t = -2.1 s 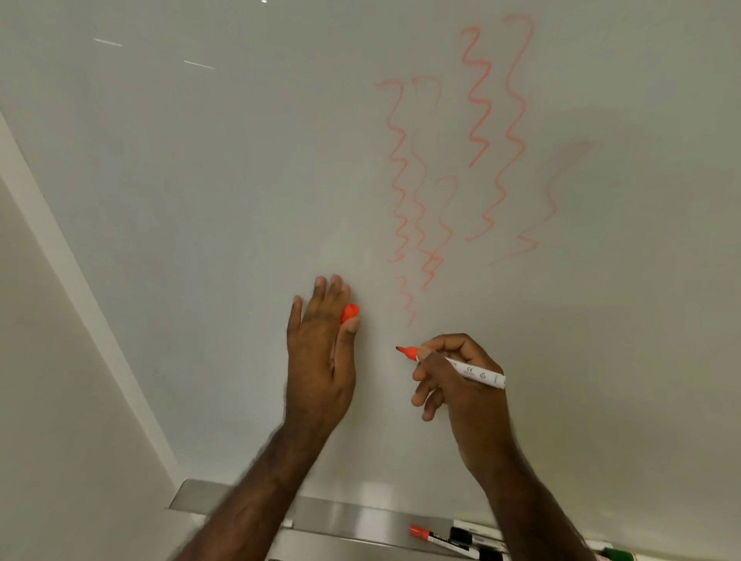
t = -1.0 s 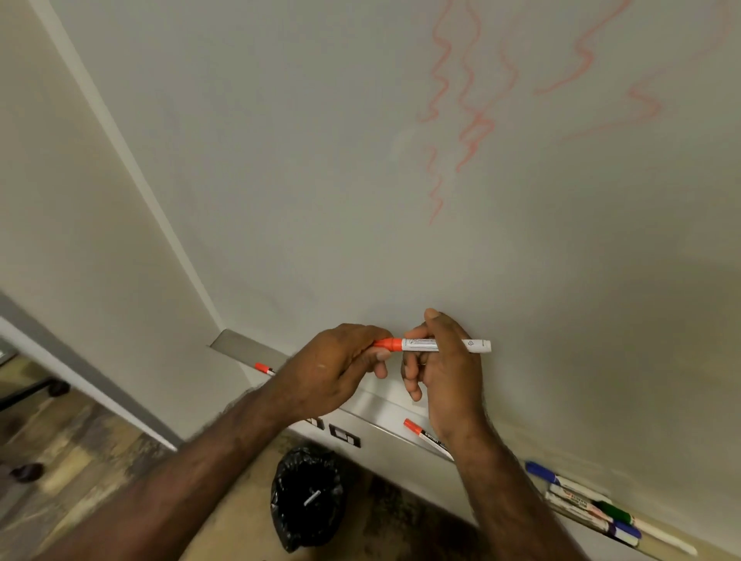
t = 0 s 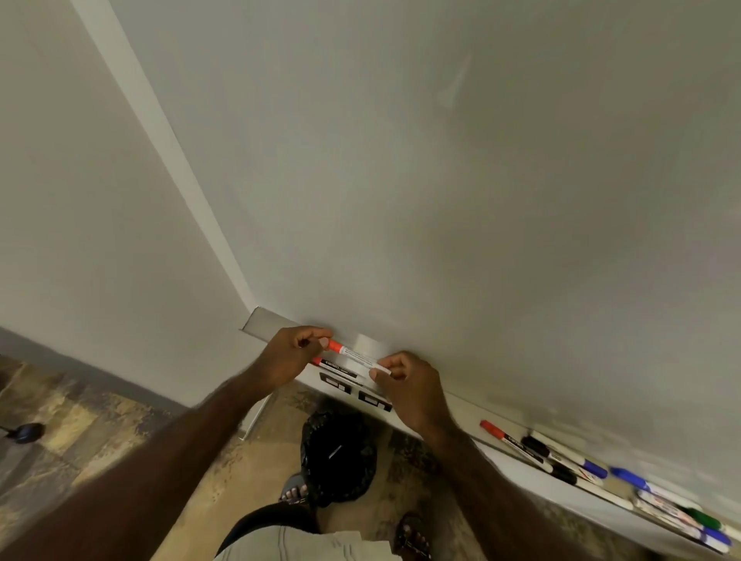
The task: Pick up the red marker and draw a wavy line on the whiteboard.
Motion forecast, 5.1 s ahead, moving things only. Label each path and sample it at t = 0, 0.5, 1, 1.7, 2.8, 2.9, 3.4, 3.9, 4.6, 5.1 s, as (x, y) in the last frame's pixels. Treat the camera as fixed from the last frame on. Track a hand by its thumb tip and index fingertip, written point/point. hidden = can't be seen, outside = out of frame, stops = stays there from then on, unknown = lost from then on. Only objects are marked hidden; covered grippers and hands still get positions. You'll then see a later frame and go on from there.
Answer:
red marker: (355, 356) (343, 355) (341, 364) (335, 360) stops
red marker with black label: (515, 446) (515, 446) (515, 446) hidden (524, 450) (524, 448) (548, 448) (564, 502) (681, 484) hidden
red marker cap: (332, 345) (323, 344) (321, 353) stops
red marker cap: (492, 429) (492, 429) (492, 429) hidden hidden hidden (529, 448) (550, 441) (596, 426) hidden
left hand: (324, 341)/(333, 334) (314, 338)/(320, 342) (311, 342)/(313, 344) (413, 377)/(417, 377) (501, 445)/(506, 437) (509, 444)/(512, 436) (540, 458)/(544, 448) (582, 522)/(596, 532) (615, 441)/(644, 397) unknown
right hand: (374, 369)/(381, 368) (361, 369)/(362, 364) (363, 373)/(362, 366) (469, 409)/(466, 404) (574, 450)/(572, 441) (567, 452)/(572, 439) (574, 443)/(553, 455) (571, 475)/(543, 485) (712, 467)/(635, 445) unknown

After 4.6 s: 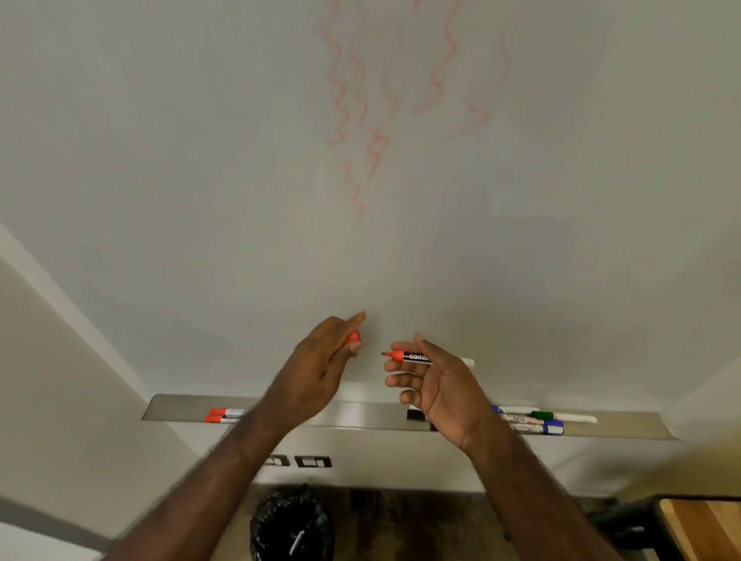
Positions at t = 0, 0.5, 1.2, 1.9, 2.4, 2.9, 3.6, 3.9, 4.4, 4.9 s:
red marker with black label: (426, 359) (419, 132) outside (416, 33) (419, 68) (418, 76) (431, 148) (435, 145) (431, 192) (419, 212)
red marker cap: (353, 338) (221, 6) outside outside outside outside (228, 7) (229, 18) (235, 42) (237, 54)
left hand: (353, 337)/(360, 307) (228, 27)/outside outside outside outside outside (224, 19)/outside (226, 27)/outside (233, 51)/outside (235, 62)/(207, 11)
right hand: (415, 334)/(388, 344) (381, 112)/(362, 114) outside (398, 13)/outside (396, 42)/(404, 30) (392, 65)/(401, 54) (415, 124)/(422, 117) (421, 125)/(428, 118) (415, 177)/(421, 172) (403, 196)/(406, 195)

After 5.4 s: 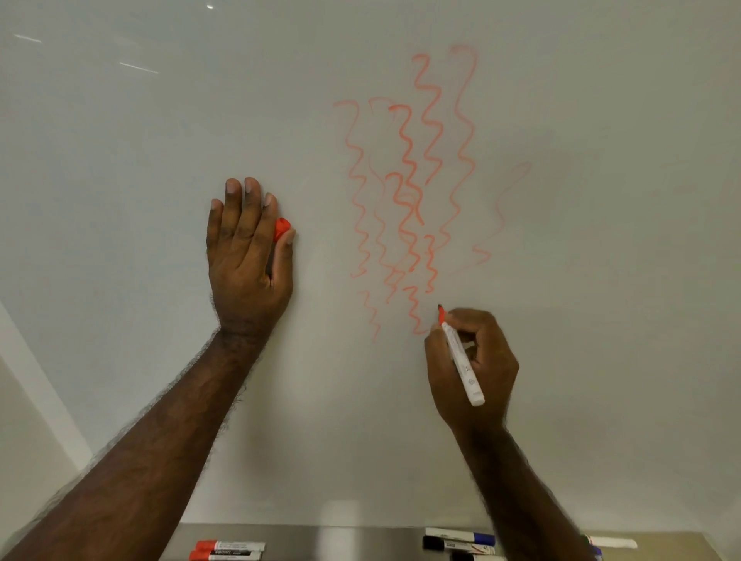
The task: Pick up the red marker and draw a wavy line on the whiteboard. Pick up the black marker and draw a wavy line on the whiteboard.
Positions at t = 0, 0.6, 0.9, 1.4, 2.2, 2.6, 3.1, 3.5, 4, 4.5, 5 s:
red marker with black label: (461, 356) (487, 355) (495, 376) (447, 419) (436, 468) (417, 477) (291, 524) (243, 521) (238, 532) (252, 536) (274, 538)
red marker cap: (281, 228) (282, 236) (287, 266) (348, 421) (399, 481) (382, 494) (264, 527) (219, 519) (212, 530) (227, 534) (251, 537)
left hand: (277, 230)/(260, 198) (278, 239)/(260, 206) (292, 279)/(274, 242) (357, 430)/(358, 406) (399, 480)/(413, 471) (378, 495)/(395, 486) (248, 529)/(264, 514) (206, 517)/(210, 505) (201, 527)/(205, 534) (215, 528)/(220, 529) (234, 534)/(239, 536)
right hand: (443, 325)/(447, 322) (473, 329)/(479, 329) (463, 351)/(476, 348) (417, 415)/(417, 416) (419, 445)/(422, 474) (396, 457)/(395, 487) (317, 516)/(312, 517) (264, 527)/(270, 521) (257, 539)/(260, 532) (279, 542)/(278, 535) (303, 548)/(303, 534)

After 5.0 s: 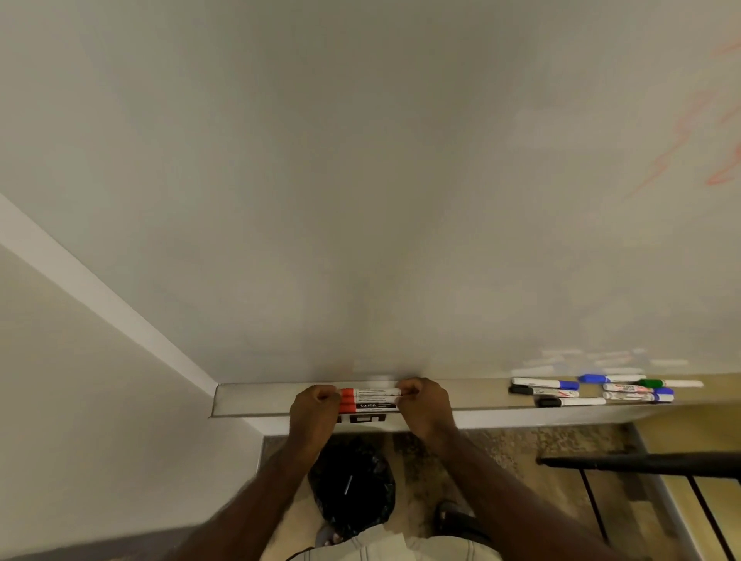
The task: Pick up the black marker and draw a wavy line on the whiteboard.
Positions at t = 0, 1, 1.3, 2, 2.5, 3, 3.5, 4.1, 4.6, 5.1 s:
black marker with white barrel: (571, 401) (571, 401) (559, 402) (563, 403) (619, 392) (719, 418) outside outside outside outside
black marker cap: (549, 403) (549, 402) (549, 401) (542, 400) (591, 394) (651, 415) (669, 316) outside outside outside
left hand: (334, 393)/(338, 394) (507, 393)/(505, 387) (564, 407)/(556, 397) (567, 406)/(562, 396) (642, 402)/(632, 396) (737, 429)/outside (732, 333)/outside unknown
right hand: (404, 401)/(399, 388) (548, 402)/(549, 390) (588, 410)/(588, 390) (605, 408)/(601, 402) (666, 380)/(647, 395) outside outside outside unknown

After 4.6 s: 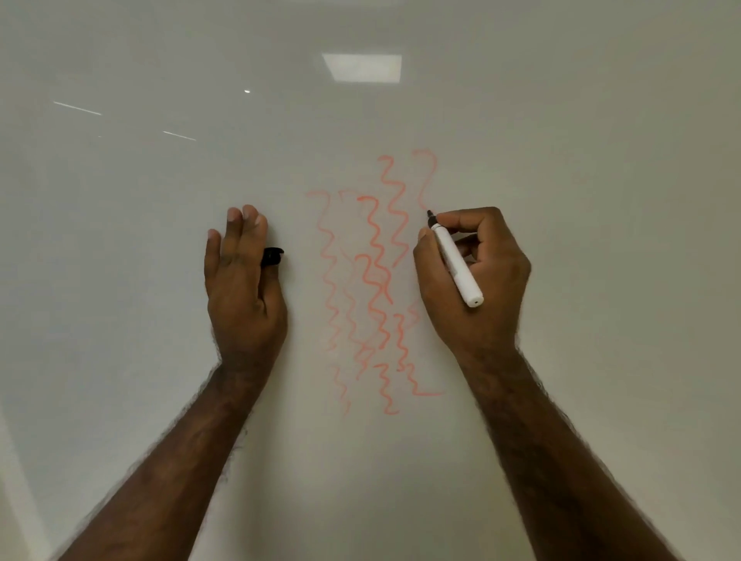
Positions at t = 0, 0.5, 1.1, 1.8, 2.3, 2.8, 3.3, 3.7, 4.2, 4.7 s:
black marker with white barrel: (455, 260) (462, 342) (507, 317) (503, 370) (521, 367) (521, 388) (518, 421) (508, 458) (448, 560) outside
black marker cap: (272, 257) (270, 260) (273, 264) (270, 269) (271, 274) (271, 278) (274, 306) (302, 445) (366, 556) outside
left hand: (261, 259)/(253, 225) (258, 262)/(252, 230) (260, 265)/(254, 234) (258, 270)/(252, 239) (258, 275)/(252, 244) (258, 280)/(252, 249) (262, 304)/(256, 274) (308, 451)/(308, 417) outside/(375, 526) outside
right hand: (442, 229)/(453, 224) (443, 308)/(452, 303) (474, 286)/(484, 282) (468, 348)/(479, 344) (487, 339)/(496, 337) (486, 363)/(496, 360) (485, 398)/(494, 397) (465, 439)/(472, 432) (418, 525)/(408, 555) (441, 552)/outside

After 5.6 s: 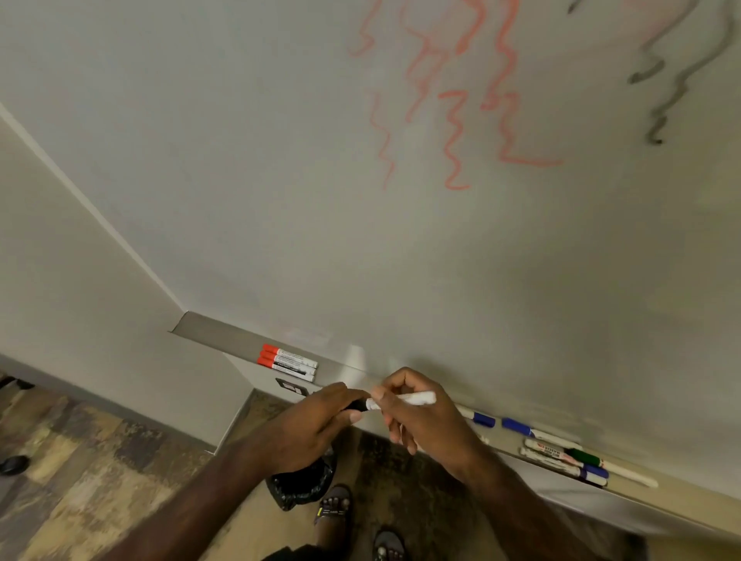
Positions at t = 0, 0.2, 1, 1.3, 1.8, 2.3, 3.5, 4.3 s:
black marker with white barrel: (393, 401) (371, 391) (354, 395) (352, 397) (341, 389) stops
black marker with printed label: (450, 426) (450, 426) (450, 426) (450, 426) (450, 426) (453, 427) (527, 510) (517, 502)
black marker cap: (358, 405) (340, 384) (335, 382) stops
left hand: (358, 407)/(370, 398) (334, 385)/(348, 376) (320, 391)/(329, 380) (328, 387)/(336, 379) (384, 409)/(392, 404) (425, 423)/(431, 415) (485, 501)/(484, 505) (413, 449)/(425, 476)
right hand: (377, 386)/(380, 397) (374, 387)/(370, 384) (366, 396)/(362, 389) (369, 401)/(359, 393) (437, 415)/(434, 403) (467, 452)/(467, 424) (507, 471)/(487, 487) (509, 457)/(474, 462)

